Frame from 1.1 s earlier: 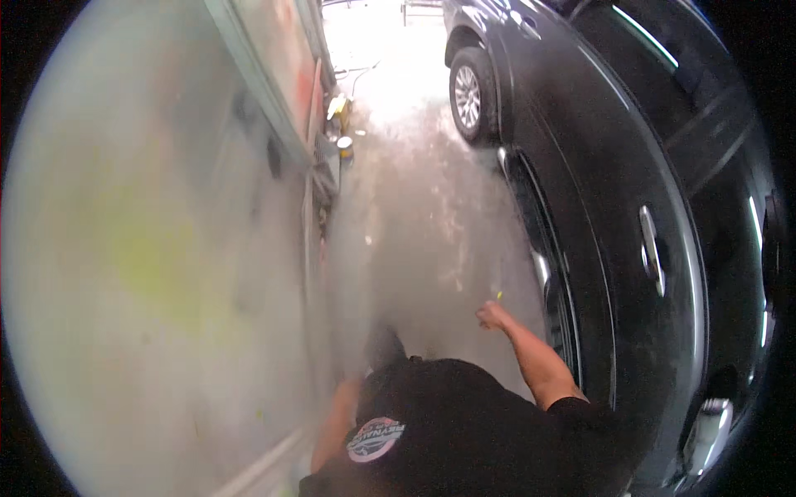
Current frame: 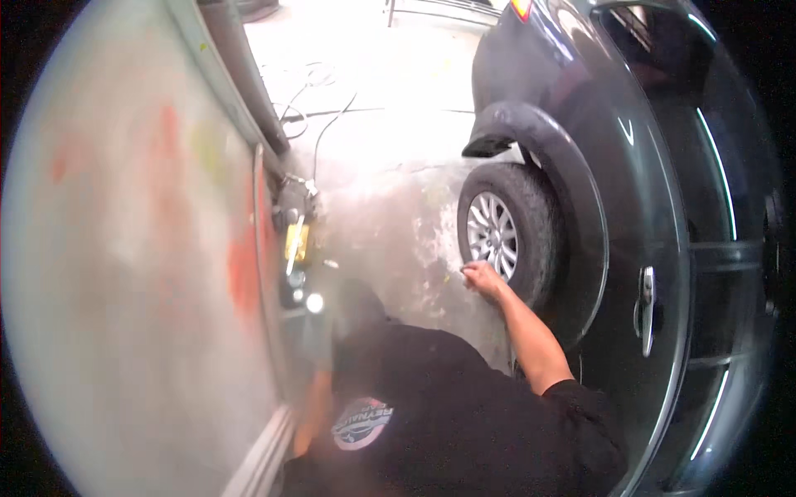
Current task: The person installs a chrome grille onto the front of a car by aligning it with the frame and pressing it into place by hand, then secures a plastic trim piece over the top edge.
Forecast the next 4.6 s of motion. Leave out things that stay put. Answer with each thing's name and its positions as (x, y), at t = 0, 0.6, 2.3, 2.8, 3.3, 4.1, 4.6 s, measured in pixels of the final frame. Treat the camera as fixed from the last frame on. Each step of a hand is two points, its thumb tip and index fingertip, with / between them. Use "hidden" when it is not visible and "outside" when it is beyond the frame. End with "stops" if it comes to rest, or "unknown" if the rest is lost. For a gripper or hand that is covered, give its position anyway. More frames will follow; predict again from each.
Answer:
left hand: (322, 349)/(323, 350) (305, 120)/(307, 122) (399, 22)/(399, 27) (426, 23)/(425, 27) (495, 15)/(496, 18) (538, 43)/(537, 44) (557, 56)/(557, 60)
right hand: (465, 272)/(464, 273) (452, 186)/(450, 194) (459, 63)/(457, 68) (480, 50)/(477, 53) (501, 42)/(498, 44) (588, 36)/(592, 45) (588, 31)/(596, 45)

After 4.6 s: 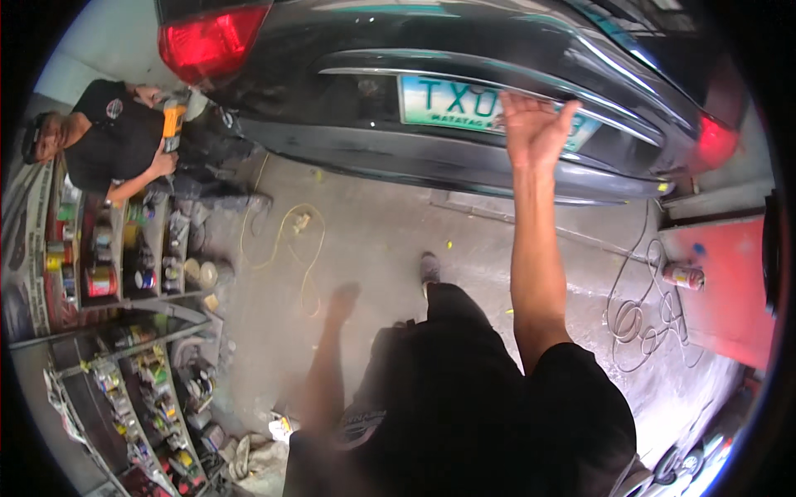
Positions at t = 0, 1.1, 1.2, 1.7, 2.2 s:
dark gray SUV tailgate: (500, 68) (502, 65) (499, 71) (509, 71) (526, 73)
left hand: (356, 290)/(355, 283) (374, 260)/(374, 251) (375, 256)/(377, 246) (368, 263)/(367, 253) (360, 294)/(358, 283)
right hand: (584, 106)/(536, 79) (595, 110)/(549, 77) (595, 111)/(549, 79) (581, 113)/(534, 74) (614, 149)/(555, 96)

